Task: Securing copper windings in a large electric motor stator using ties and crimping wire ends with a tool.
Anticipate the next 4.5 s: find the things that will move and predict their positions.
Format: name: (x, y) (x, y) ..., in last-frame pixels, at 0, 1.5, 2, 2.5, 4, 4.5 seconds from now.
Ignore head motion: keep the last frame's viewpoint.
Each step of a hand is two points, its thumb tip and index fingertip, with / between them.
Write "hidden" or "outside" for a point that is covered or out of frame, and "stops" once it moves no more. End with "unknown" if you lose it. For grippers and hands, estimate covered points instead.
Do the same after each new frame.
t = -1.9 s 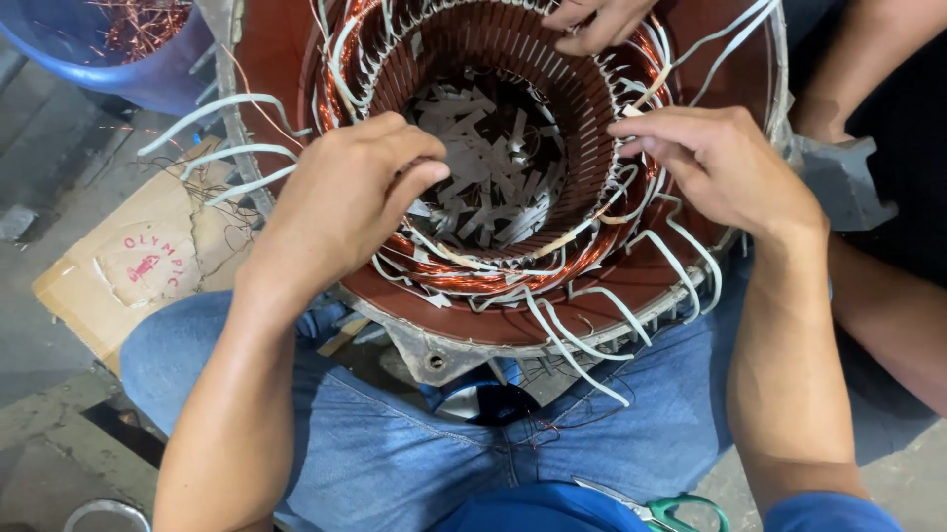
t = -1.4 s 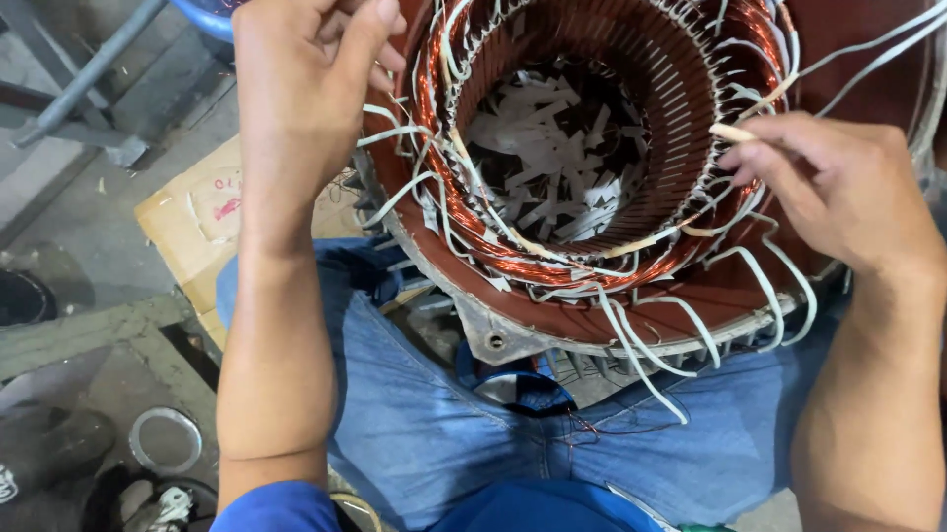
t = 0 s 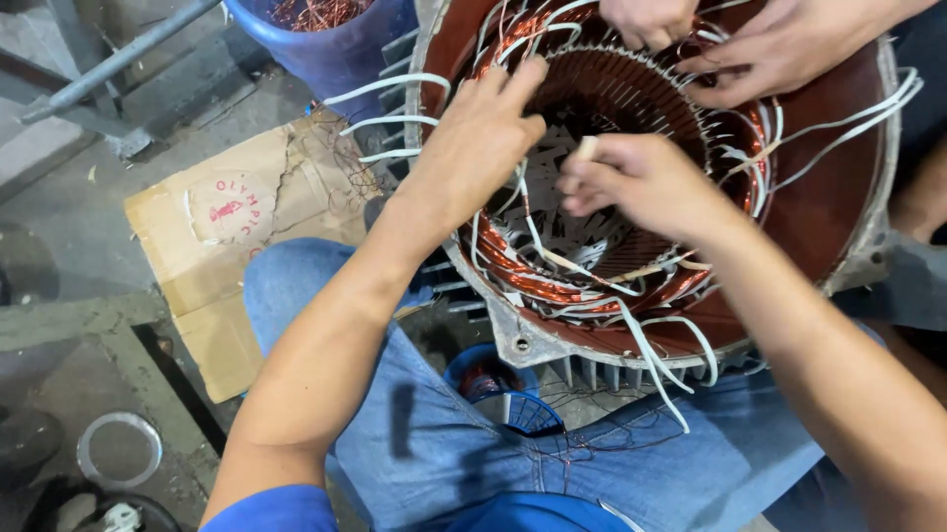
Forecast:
cream insulating sleeve tube: (586, 149) hidden hidden hidden (623, 76) (573, 102)
left hand: (526, 142)/(516, 144) (524, 158)/(488, 155) (523, 156)/(495, 140) (521, 159)/(484, 156) (513, 169)/(497, 158) (513, 173)/(503, 157)

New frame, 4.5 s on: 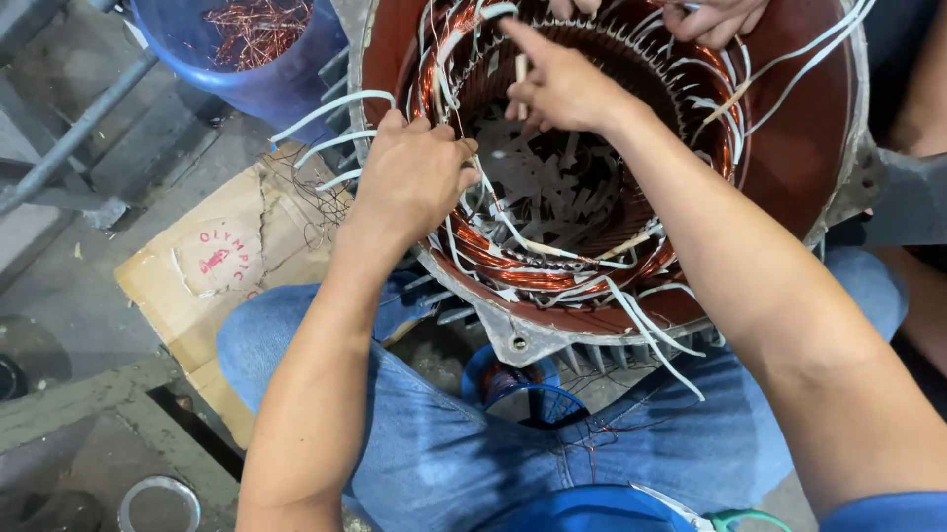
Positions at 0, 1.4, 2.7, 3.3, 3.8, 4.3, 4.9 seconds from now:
cream insulating sleeve tube: (521, 86) (765, 159) (525, 25) (510, 57) (531, 44) (477, 109) (487, 100)
copper lead wire: hidden hidden (472, 115) (474, 119) (484, 113) (478, 153) (478, 145)
left hand: (471, 172)/(459, 157) (430, 116)/(436, 80) (470, 128)/(497, 106) (480, 130)/(507, 119) (457, 182)/(484, 165) (478, 170)/(491, 176) (478, 159)/(478, 184)
right hand: (518, 87)/(509, 14) (741, 192)/(725, 180) (523, 17)/(512, 18) (498, 59)/(500, 62) (516, 47)/(519, 52) (469, 125)/(474, 127) (476, 106)/(480, 114)

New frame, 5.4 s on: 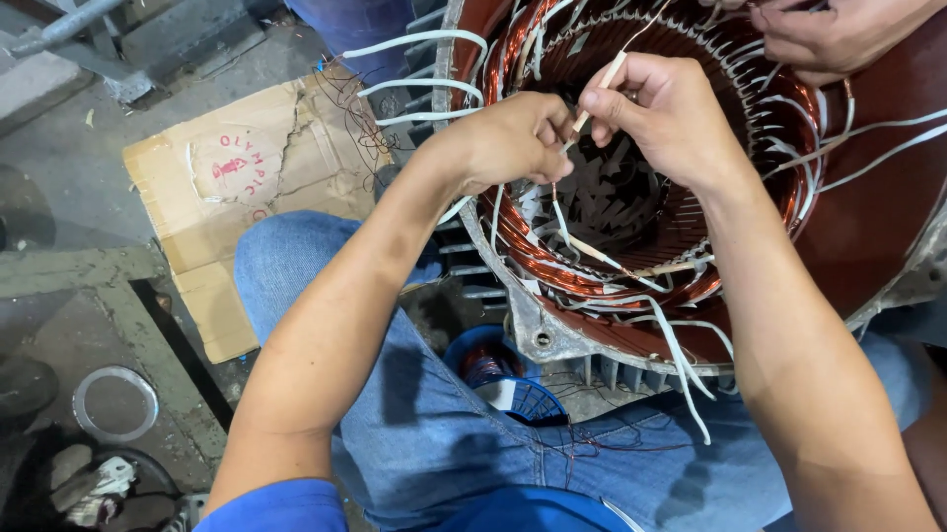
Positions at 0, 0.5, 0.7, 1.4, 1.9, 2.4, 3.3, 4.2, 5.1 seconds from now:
cream insulating sleeve tube: (599, 92) (595, 98) (596, 98) (601, 94) (581, 83) (584, 97) (599, 99) (595, 84) (533, 140)
copper lead wire: (570, 142) (568, 142) (568, 138) (570, 138) (562, 133) (562, 135) (571, 134) (568, 127) (535, 110)
left hand: (563, 161)/(566, 150) (565, 152)/(571, 161) (560, 147)/(562, 155) (559, 147)/(558, 157) (548, 138)/(558, 128) (555, 137)/(564, 148) (561, 145)/(559, 155) (557, 132)/(562, 128) (529, 104)/(524, 115)
right hand: (586, 101)/(586, 106) (577, 118)/(582, 117) (580, 117)/(579, 114) (571, 134)/(576, 125) (573, 94)/(564, 106) (564, 119)/(566, 110) (572, 122)/(585, 121) (562, 96)/(588, 108) (525, 172)/(524, 142)

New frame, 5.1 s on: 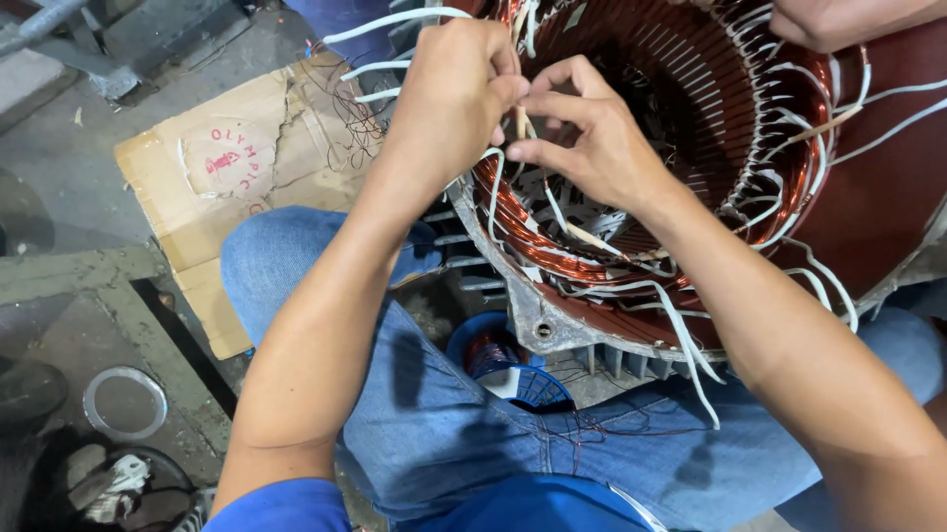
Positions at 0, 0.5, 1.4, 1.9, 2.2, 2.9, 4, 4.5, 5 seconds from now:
cream insulating sleeve tube: (521, 121) (533, 140) stops
copper lead wire: (519, 89) (505, 96) (533, 59) (522, 59) (523, 74) (536, 60) (544, 41) (528, 56) (531, 33)
left hand: (512, 82)/(507, 94) (507, 65)/(502, 78) (523, 59)/(518, 48) (508, 26)/(498, 34) (507, 54)/(489, 63) (497, 59)/(492, 82) (519, 74)/(521, 56) (529, 122)/(522, 98) (515, 76)/(521, 89)
right hand: (513, 155)/(510, 123) (539, 109)/(527, 75) (539, 81)/(535, 78) (533, 76)/(524, 40) (541, 74)/(517, 62) (558, 89)/(559, 55) (578, 38)/(568, 53) (542, 80)/(535, 63) (531, 49)/(528, 57)

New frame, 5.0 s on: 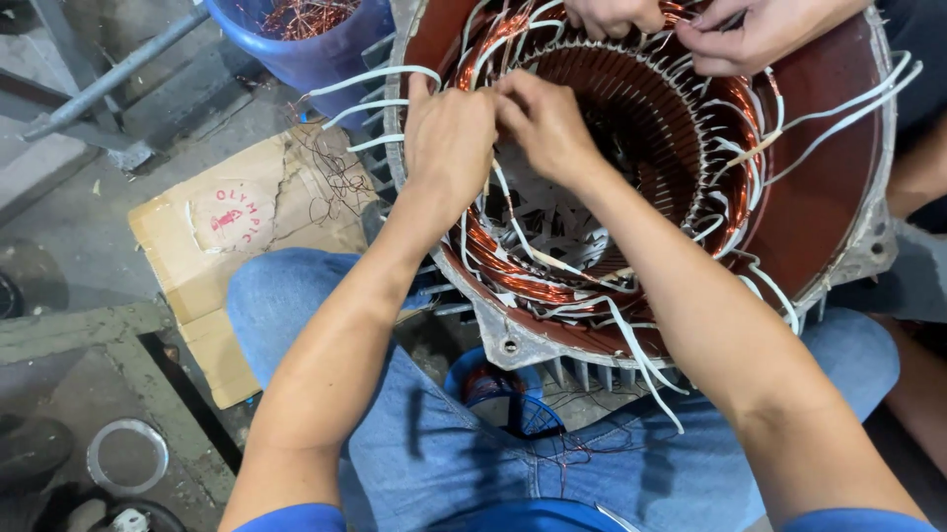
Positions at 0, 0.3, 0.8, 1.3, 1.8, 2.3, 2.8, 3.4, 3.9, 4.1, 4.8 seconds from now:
copper lead wire: (496, 89) (502, 94) (501, 94) (502, 101) (499, 93) (499, 103) (495, 116) (494, 104) (491, 106) (493, 101) (487, 90)
left hand: (485, 124)/(491, 134) (496, 120)/(492, 129) (490, 116)/(482, 130) (495, 114)/(482, 125) (488, 124)/(483, 120) (500, 144)/(486, 141) (493, 141)/(494, 135) (491, 140)/(490, 133) (484, 119)/(494, 126) (483, 115)/(491, 113) (484, 124)/(495, 137)
right hand: (497, 101)/(495, 108) (504, 93)/(501, 106) (504, 106)/(505, 119) (523, 115)/(501, 105) (508, 87)/(511, 98) (507, 91)/(506, 98) (500, 92)/(496, 101) (500, 109)/(491, 105) (501, 108)/(491, 94) (504, 110)/(492, 101) (483, 68)/(480, 69)

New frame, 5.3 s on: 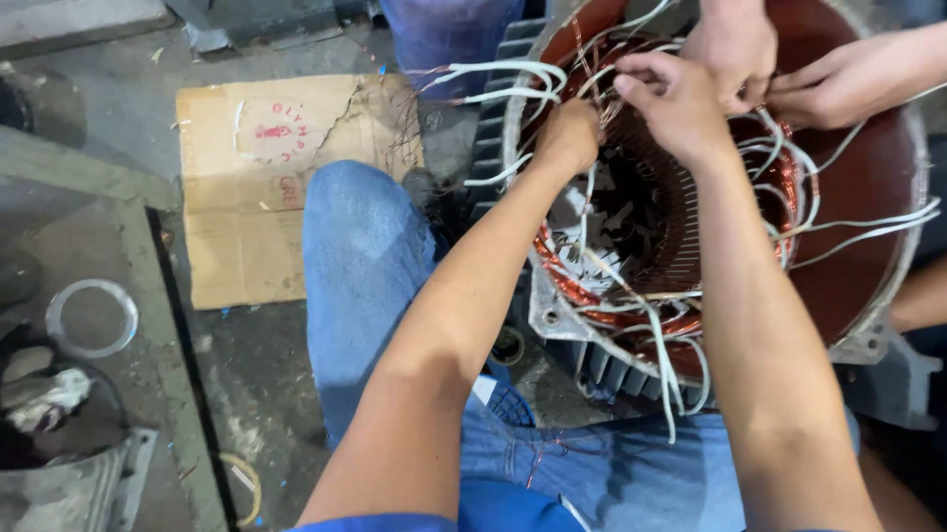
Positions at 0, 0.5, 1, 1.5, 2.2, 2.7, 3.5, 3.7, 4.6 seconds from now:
copper lead wire: (601, 86) (615, 118) (614, 116) (615, 109) stops
right hand: (622, 80)/(618, 59) (627, 118)/(620, 112) (624, 116)/(617, 126) (628, 106)/(622, 105) (640, 109)/(628, 98) (637, 111)/(629, 102) (647, 98)/(640, 91) (649, 103)/(640, 92) (629, 112)/(629, 107)

